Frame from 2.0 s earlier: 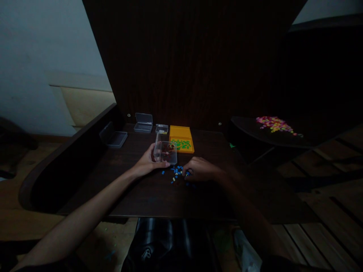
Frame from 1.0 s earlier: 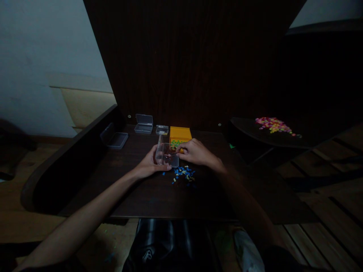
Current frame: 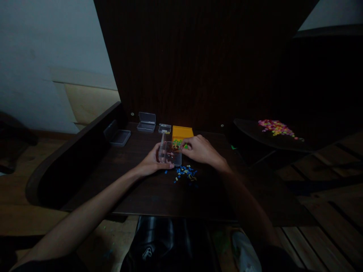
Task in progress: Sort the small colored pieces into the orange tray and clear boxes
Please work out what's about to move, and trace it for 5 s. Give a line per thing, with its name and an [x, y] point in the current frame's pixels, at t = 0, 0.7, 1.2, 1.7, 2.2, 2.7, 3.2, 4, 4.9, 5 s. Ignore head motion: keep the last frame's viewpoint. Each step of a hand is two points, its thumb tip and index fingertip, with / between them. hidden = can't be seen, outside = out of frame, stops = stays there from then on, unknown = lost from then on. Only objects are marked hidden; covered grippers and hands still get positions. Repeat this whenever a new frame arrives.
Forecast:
right hand: [182, 150]/[181, 151] [183, 185]/[178, 185] [182, 180]/[179, 180] [182, 183]/[178, 184] [181, 180]/[179, 181] [179, 156]/[177, 157] [176, 158]/[175, 158] [177, 155]/[174, 155] [178, 155]/[176, 156] [178, 154]/[177, 156]

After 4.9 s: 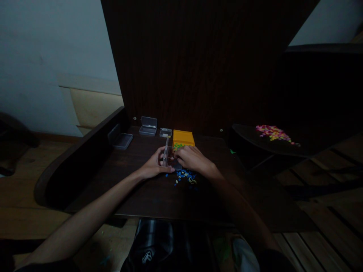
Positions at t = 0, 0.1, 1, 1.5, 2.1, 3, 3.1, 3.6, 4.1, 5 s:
right hand: [179, 158]/[177, 159] [179, 158]/[177, 159] [180, 158]/[174, 158] [183, 185]/[179, 184] [185, 187]/[179, 188] [189, 185]/[179, 184] [188, 185]/[180, 184] [185, 184]/[182, 184] [186, 185]/[183, 183] [184, 188]/[181, 188]

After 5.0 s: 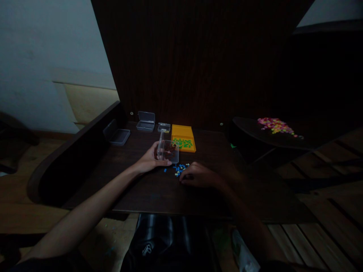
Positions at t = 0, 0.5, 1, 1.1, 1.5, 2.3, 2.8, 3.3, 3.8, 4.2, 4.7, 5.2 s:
right hand: [183, 183]/[179, 183] [185, 182]/[184, 182] [187, 181]/[183, 178] [187, 181]/[182, 178] [184, 180]/[182, 180] [186, 166]/[185, 164] [179, 157]/[179, 156] [177, 155]/[177, 154] [181, 150]/[178, 151] [181, 155]/[177, 158] stops

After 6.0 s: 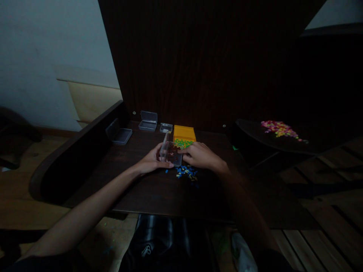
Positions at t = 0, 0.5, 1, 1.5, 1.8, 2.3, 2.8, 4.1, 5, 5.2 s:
right hand: [184, 156]/[179, 156] [185, 184]/[181, 181] [183, 186]/[180, 187] [182, 188]/[181, 188] [183, 191]/[183, 189] [179, 189]/[177, 186] [181, 184]/[181, 185] [182, 184]/[181, 185] [189, 181]/[186, 181] [187, 177]/[186, 178]

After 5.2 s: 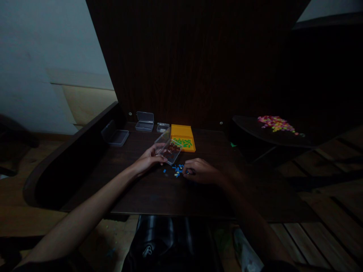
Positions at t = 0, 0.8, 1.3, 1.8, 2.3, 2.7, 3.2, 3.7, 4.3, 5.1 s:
right hand: [185, 176]/[185, 177] [185, 181]/[182, 183] [185, 176]/[180, 176] [185, 177]/[183, 178] [184, 176]/[183, 178] [185, 188]/[183, 182] [184, 188]/[182, 184] [186, 188]/[181, 184] stops

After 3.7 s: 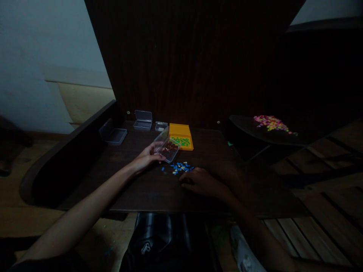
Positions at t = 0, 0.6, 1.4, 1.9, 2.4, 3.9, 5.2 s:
right hand: [184, 186]/[179, 182] [185, 186]/[181, 182] [185, 188]/[181, 181] [185, 187]/[183, 183] [185, 186]/[185, 183] [182, 186]/[183, 180] [173, 158]/[174, 155]

